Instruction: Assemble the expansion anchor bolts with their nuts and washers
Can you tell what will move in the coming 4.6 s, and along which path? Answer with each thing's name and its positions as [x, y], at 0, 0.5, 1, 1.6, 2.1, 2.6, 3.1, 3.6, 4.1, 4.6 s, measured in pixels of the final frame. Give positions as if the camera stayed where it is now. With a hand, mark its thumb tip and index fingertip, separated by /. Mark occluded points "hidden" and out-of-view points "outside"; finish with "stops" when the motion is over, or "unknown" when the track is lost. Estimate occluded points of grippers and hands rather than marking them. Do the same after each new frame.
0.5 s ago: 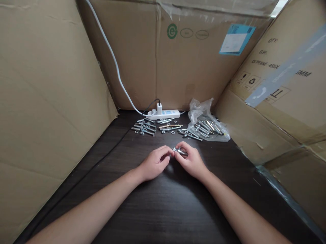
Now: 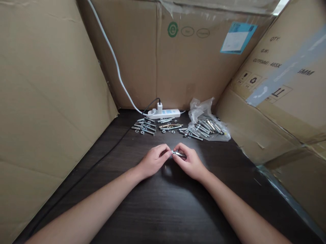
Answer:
left hand: [172, 152]/[171, 157] [169, 150]/[170, 152] [166, 150]/[169, 145] [168, 153]/[172, 151] [169, 152]/[171, 154] [171, 154]/[171, 154] [171, 154]/[171, 156] [172, 154]/[173, 156] [173, 154]/[172, 156] [172, 158]/[175, 156]

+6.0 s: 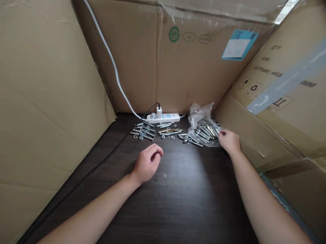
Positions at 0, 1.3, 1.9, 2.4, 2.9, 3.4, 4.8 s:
steel sleeved anchor bolt: [196, 143] [195, 143] [170, 145] [163, 151] [166, 156] [165, 162] [164, 159]
left hand: [159, 154]/[161, 158] [155, 151]/[158, 155] [160, 152]/[162, 146] [164, 154]/[166, 156] [168, 162]/[168, 165] [166, 166]/[165, 165] [170, 164]/[163, 171]
right hand: [220, 134]/[218, 133] [194, 144]/[193, 143] [174, 154]/[173, 154] [166, 159]/[165, 157] [171, 159]/[169, 156] [168, 161]/[168, 160] [186, 147]/[185, 147]

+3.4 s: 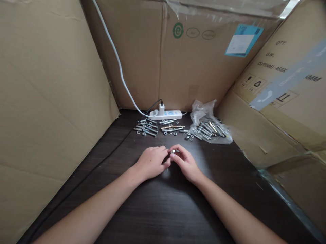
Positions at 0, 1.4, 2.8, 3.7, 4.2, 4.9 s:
silver hex nut: [186, 138] [186, 138] [186, 138] [186, 138] [186, 138] [181, 143]
small metal washer: [192, 140] hidden [192, 140] [174, 153] stops
left hand: [169, 160]/[168, 159] [172, 158]/[165, 164] [174, 161]/[164, 167] [174, 166]/[167, 168] stops
right hand: [171, 155]/[170, 154] [188, 142]/[187, 142] [193, 143]/[192, 142] [178, 154]/[173, 152] [187, 144]/[184, 141] [183, 147]/[180, 144]

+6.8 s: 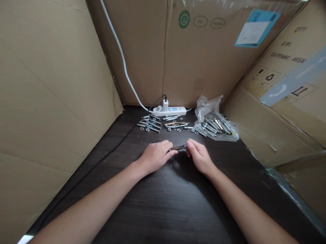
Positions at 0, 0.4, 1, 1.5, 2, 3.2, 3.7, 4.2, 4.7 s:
silver hex nut: [186, 146] [188, 146] [187, 140] [185, 141] [176, 140] [176, 147] stops
left hand: [176, 152]/[169, 155] [176, 152]/[170, 155] [175, 148]/[168, 153] [176, 155]/[177, 156] [174, 153]/[173, 146] [175, 150]/[173, 152] [174, 154]/[176, 149] stops
right hand: [188, 142]/[190, 154] [191, 142]/[190, 151] [189, 143]/[185, 148] [178, 150]/[178, 152] [177, 151]/[178, 154] [178, 150]/[187, 159] [178, 151]/[187, 159] [178, 149]/[187, 161] [179, 148]/[189, 160]

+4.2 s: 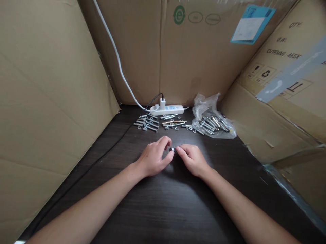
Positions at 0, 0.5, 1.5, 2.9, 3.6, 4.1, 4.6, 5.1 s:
right hand: [175, 148]/[184, 160] [176, 147]/[187, 158] [178, 144]/[177, 150] [177, 150]/[178, 154] stops

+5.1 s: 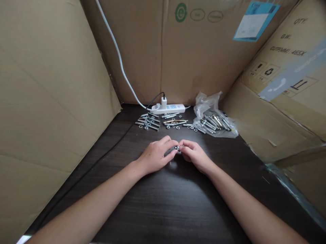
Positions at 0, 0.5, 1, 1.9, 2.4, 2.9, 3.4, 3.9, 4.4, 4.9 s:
steel sleeved anchor bolt: [181, 149] [180, 148] [180, 148] [179, 149] [179, 149] [180, 149] [179, 149] [179, 149] [179, 149] [177, 144]
silver hex nut: [176, 147] [175, 147] [175, 148] [174, 149] [174, 147] [174, 147] [174, 148] [174, 148] [172, 147] [170, 141]
left hand: [175, 152]/[179, 148] [175, 149]/[176, 150] [174, 153]/[178, 149] [172, 152]/[176, 149] [174, 153]/[177, 151] [175, 151]/[176, 151] [173, 153]/[177, 149] [173, 154]/[177, 150] [173, 151]/[174, 148] [170, 145]/[171, 143]
right hand: [178, 148]/[180, 152] [176, 148]/[178, 151] [178, 148]/[180, 151] [177, 149]/[178, 150] [177, 149]/[178, 150] [177, 149]/[178, 150] [177, 149]/[179, 151] [178, 149]/[179, 151] [175, 150]/[175, 153] [179, 148]/[176, 146]

